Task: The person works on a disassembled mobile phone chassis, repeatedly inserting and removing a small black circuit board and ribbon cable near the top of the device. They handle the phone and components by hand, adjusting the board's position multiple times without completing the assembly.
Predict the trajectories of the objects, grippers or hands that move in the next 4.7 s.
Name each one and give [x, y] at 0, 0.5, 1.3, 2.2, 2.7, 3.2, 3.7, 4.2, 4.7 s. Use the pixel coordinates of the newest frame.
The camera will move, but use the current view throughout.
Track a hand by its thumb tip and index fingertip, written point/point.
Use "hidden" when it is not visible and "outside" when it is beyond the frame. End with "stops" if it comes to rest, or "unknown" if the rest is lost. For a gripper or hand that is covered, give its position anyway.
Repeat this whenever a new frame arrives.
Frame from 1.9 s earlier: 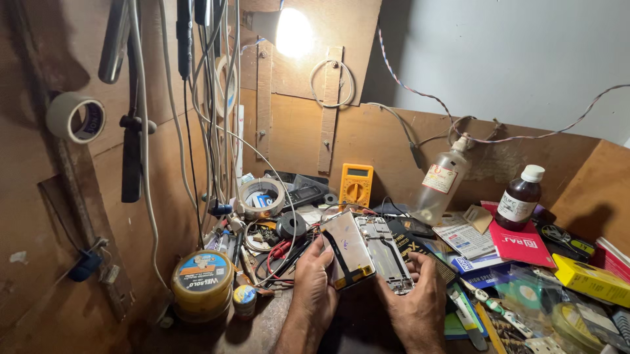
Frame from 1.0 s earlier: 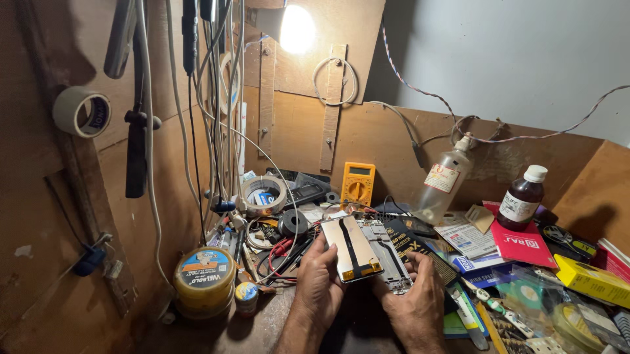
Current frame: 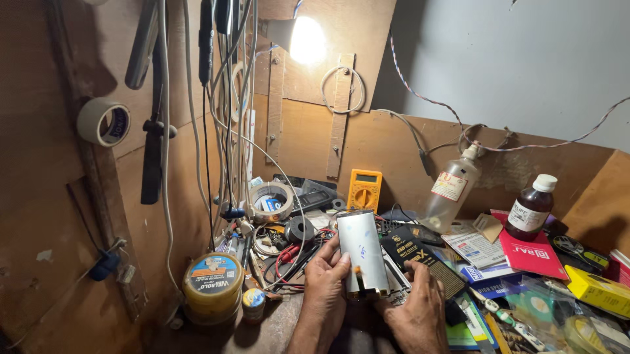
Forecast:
left hand: [350, 254]/[348, 232] [346, 253]/[343, 231] [344, 264]/[339, 232] [345, 262]/[341, 231] [347, 261]/[343, 230] [349, 261]/[346, 228] [368, 271]/[363, 242] [359, 270]/[352, 240] [369, 275]/[367, 244]
right hand: [371, 295]/[411, 262] [377, 298]/[408, 260] [397, 276]/[394, 264] [367, 299]/[380, 267] [370, 305]/[369, 292] [370, 291]/[381, 269] [375, 284]/[395, 264] [383, 283]/[391, 263] [383, 286]/[395, 267]

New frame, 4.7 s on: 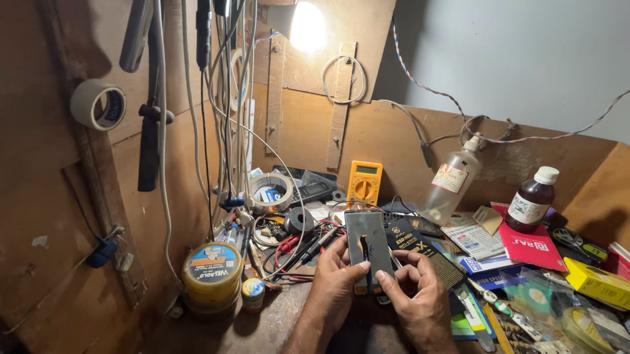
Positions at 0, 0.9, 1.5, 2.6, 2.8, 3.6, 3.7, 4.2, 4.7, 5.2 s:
phone display panel with ribbon cable: [368, 251] [362, 246] [486, 238] [479, 247] stops
silver phone chassis: [392, 264] [392, 264] [392, 264] [379, 260] [380, 259] [360, 245] [358, 246] [356, 242] [350, 226] [327, 228]
left hand: [368, 266]/[366, 235] [360, 243]/[369, 243] [355, 240]/[362, 242] [339, 235]/[345, 242] [343, 234]/[345, 246] [359, 253]/[362, 247] [362, 252]/[362, 244] [360, 252]/[354, 232] [351, 237]/[353, 220] [326, 244]/[326, 231]
right hand: [382, 276]/[394, 258] [388, 270]/[385, 278] [507, 247]/[497, 256] [368, 287]/[404, 251] [373, 285]/[411, 250] [403, 267]/[420, 254] [412, 268]/[425, 258] [414, 278]/[419, 272] [408, 277]/[413, 276] [372, 299]/[379, 296]

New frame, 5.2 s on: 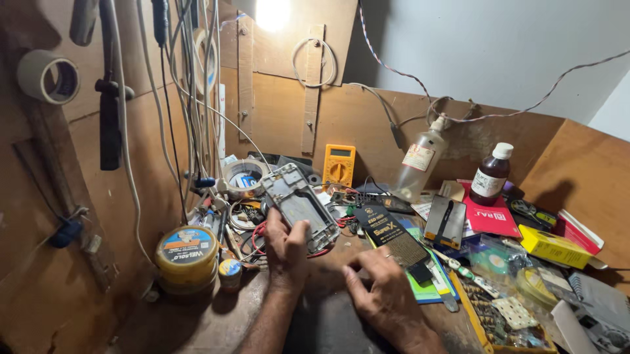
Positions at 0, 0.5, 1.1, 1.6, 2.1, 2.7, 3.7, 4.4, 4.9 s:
silver phone chassis: [300, 207] [285, 210] [319, 216] [335, 226] [334, 227] [334, 227] [340, 228] [332, 223] [331, 221]
left hand: [301, 224]/[301, 212] [286, 223]/[282, 213] [324, 233]/[319, 212] [330, 235]/[330, 211] [329, 236]/[323, 212] [325, 242]/[327, 213] [336, 245]/[336, 218] [326, 242]/[332, 221] [323, 241]/[326, 221]
right hand: [347, 273]/[353, 269] [308, 282]/[317, 265] [358, 259]/[359, 248] [366, 247]/[366, 243] [353, 256]/[357, 248] [350, 258]/[352, 248] [359, 250]/[360, 248] [360, 247]/[358, 250] [366, 243]/[365, 244]

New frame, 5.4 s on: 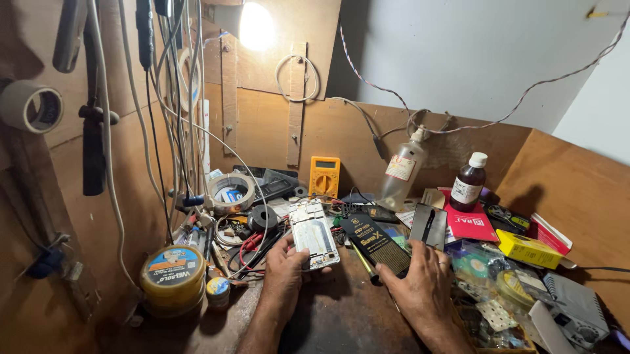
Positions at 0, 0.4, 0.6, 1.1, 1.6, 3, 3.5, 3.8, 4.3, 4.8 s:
black and gold screen protector packet: [377, 244] [377, 244] [373, 239] [347, 259] [342, 269] stops
black phone circuit board: hidden hidden hidden hidden [386, 255] [386, 255] [377, 254] [391, 244] [413, 226] [392, 263]
left hand: [307, 250]/[308, 232] [307, 249]/[308, 231] [308, 251]/[309, 232] [299, 240]/[298, 222] [309, 247]/[307, 229] [312, 254]/[311, 234] [313, 251]/[312, 235] [314, 252]/[313, 235] [313, 252]/[310, 233] [314, 253]/[307, 233]
right hand: [381, 267]/[413, 240] [378, 273]/[403, 238] [389, 260]/[400, 250] [355, 271]/[357, 255] [409, 244]/[410, 242] [397, 277]/[408, 264] [374, 264]/[376, 245] [378, 247]/[379, 244] [419, 226]/[421, 220] [395, 260]/[395, 247]

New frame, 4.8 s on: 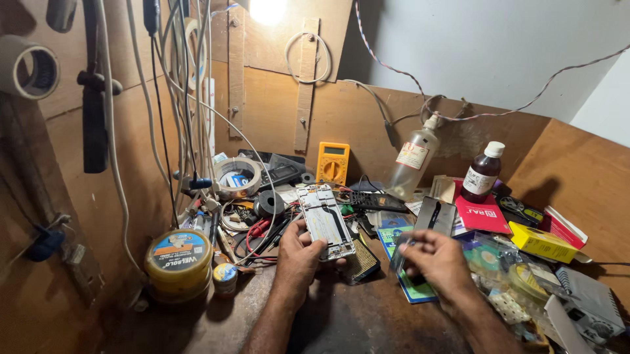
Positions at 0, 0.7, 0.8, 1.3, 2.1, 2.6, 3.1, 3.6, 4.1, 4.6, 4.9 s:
black phone circuit board: [400, 255] [396, 281] [396, 281] [396, 281] hidden hidden hidden hidden hidden hidden hidden
small green circuit board: hidden hidden hidden [379, 217] [347, 244] [346, 244] [345, 244] [341, 246] [342, 247] stops
left hand: [321, 242]/[314, 221] [325, 240]/[320, 222] [323, 239]/[321, 221] [325, 239]/[316, 221] [326, 237]/[317, 219] [329, 239]/[319, 218] [329, 240]/[320, 221] [328, 238]/[320, 219] [329, 239]/[320, 219] [323, 240]/[325, 215] [339, 246]/[328, 213]
right hand: [404, 252]/[403, 239] [393, 248]/[404, 246] [394, 246]/[403, 245] [382, 226]/[386, 221] [357, 237]/[355, 240] [358, 236]/[357, 239] [356, 234]/[359, 239] [352, 240]/[357, 238] [352, 240]/[358, 238] [360, 241]/[355, 238] [360, 241]/[359, 237]

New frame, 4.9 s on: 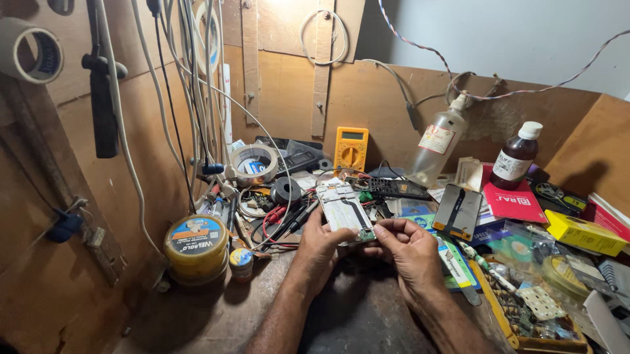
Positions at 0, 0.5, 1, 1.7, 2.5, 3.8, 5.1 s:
silver phone chassis: [345, 213] [337, 214] [334, 217] [336, 213] [335, 210] [332, 215] [340, 212]
small green circuit board: [364, 235] [357, 240] [353, 243] [352, 244] [351, 244] [350, 243] [358, 243]
left hand: [356, 233]/[345, 200] [347, 242]/[329, 203] [346, 241]/[330, 208] [344, 248]/[337, 205] [344, 248]/[340, 207] [345, 243]/[341, 215] [350, 243]/[346, 213]
right hand: [378, 228]/[377, 224] [368, 240]/[370, 225] [359, 255]/[361, 228] [362, 256]/[362, 228] [360, 254]/[361, 228] [360, 254]/[358, 227] [365, 236]/[367, 226]

